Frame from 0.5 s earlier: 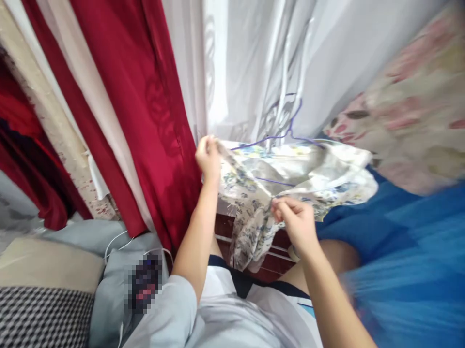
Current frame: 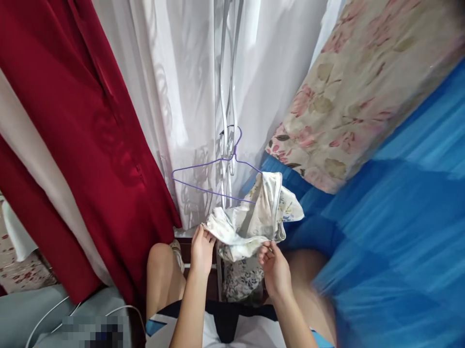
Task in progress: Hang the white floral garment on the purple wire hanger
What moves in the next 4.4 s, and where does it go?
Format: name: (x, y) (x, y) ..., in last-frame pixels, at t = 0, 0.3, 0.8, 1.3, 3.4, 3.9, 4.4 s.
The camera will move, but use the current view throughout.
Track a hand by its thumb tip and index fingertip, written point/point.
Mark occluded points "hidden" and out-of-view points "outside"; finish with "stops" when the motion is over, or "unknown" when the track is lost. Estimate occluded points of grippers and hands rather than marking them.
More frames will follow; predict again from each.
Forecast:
white floral garment: (253, 227) (272, 236) (311, 293) (255, 227) hidden (216, 240) (216, 226)
left hand: (203, 224)/(206, 226) (256, 240)/(260, 241) (272, 285)/(262, 283) (212, 224)/(210, 222) unknown
right hand: (270, 241)/(264, 244) (244, 264)/(238, 255) (314, 249)/(313, 254) (283, 161)/(279, 166) unknown

